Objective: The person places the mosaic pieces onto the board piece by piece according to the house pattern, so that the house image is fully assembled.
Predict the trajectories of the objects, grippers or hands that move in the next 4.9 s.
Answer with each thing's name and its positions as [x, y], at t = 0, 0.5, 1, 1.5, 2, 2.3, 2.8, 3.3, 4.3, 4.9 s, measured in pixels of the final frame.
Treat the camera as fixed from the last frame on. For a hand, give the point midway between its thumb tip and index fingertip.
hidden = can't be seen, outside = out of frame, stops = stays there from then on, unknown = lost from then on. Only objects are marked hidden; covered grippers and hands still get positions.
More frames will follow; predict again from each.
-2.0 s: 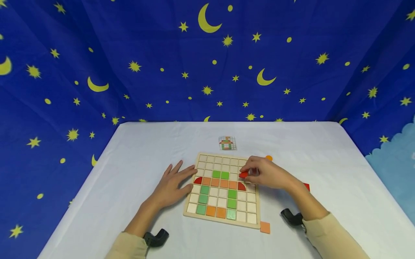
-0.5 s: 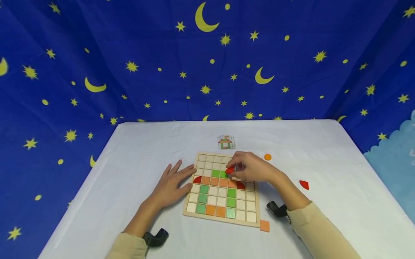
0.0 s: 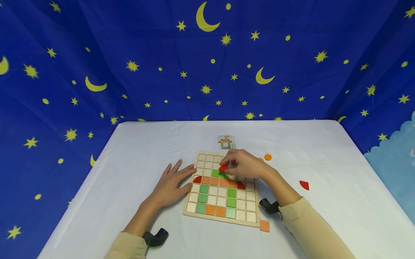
red quarter-circle tile: [223, 168] [215, 169] [209, 170] stops
right hand: [221, 170] [212, 171] [206, 172] [205, 174] [206, 172] [211, 169] [225, 168] [237, 170] [270, 177] [291, 176]

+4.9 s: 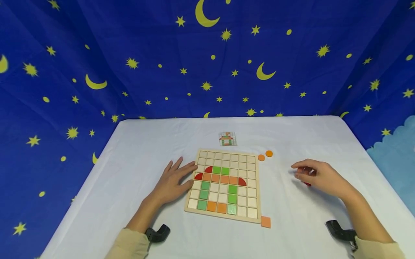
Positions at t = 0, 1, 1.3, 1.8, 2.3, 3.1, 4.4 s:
red quarter-circle tile: [307, 183] [305, 178] [302, 179] [301, 180] [297, 179] [288, 175] [271, 169]
right hand: [292, 173] [304, 177] [297, 179] [298, 181] [293, 180] [285, 177] [268, 172]

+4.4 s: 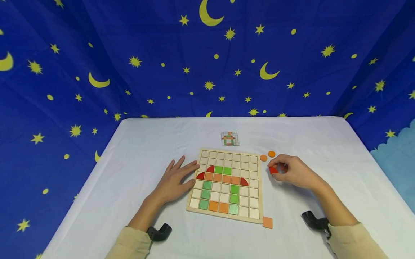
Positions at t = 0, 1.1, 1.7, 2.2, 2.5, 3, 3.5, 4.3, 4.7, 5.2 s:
red quarter-circle tile: [273, 170] [258, 168] [250, 168] [247, 168] [244, 168] [241, 168] [239, 169] [235, 170] stops
right hand: [271, 172] [255, 170] [246, 171] [243, 170] [240, 170] [237, 171] [235, 171] [231, 172] [231, 173] [237, 175]

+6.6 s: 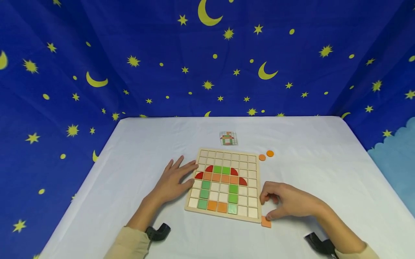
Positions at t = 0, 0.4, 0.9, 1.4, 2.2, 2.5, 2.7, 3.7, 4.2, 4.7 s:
orange square tile: [266, 222] [266, 216] [267, 209] [268, 204] [267, 201] [266, 200] [266, 200] [263, 196] [261, 191] [259, 185]
right hand: [262, 210] [263, 205] [264, 210] [265, 207] [263, 203] [263, 203] [263, 203] [259, 199] [258, 194] [255, 188]

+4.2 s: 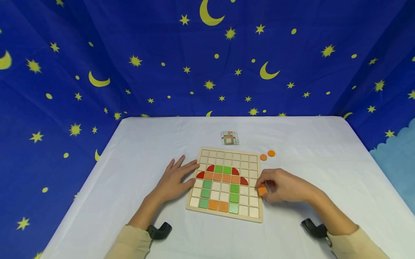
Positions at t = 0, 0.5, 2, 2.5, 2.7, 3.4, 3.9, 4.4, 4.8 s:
orange square tile: [262, 191] [260, 185] [255, 178] [252, 176] [251, 175] [250, 172] [247, 169] [245, 168] [243, 166]
right hand: [259, 194] [257, 188] [253, 180] [249, 178] [248, 177] [246, 173] [243, 170] [242, 169] [240, 167]

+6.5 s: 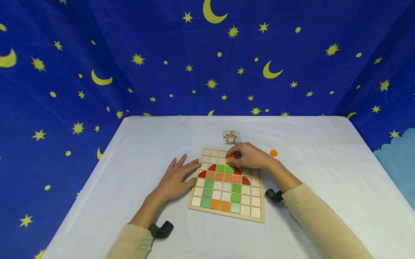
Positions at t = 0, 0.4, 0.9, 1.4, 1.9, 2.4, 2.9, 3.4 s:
right hand: [227, 161] [226, 162] [227, 162] [235, 157] [250, 150] [262, 156] stops

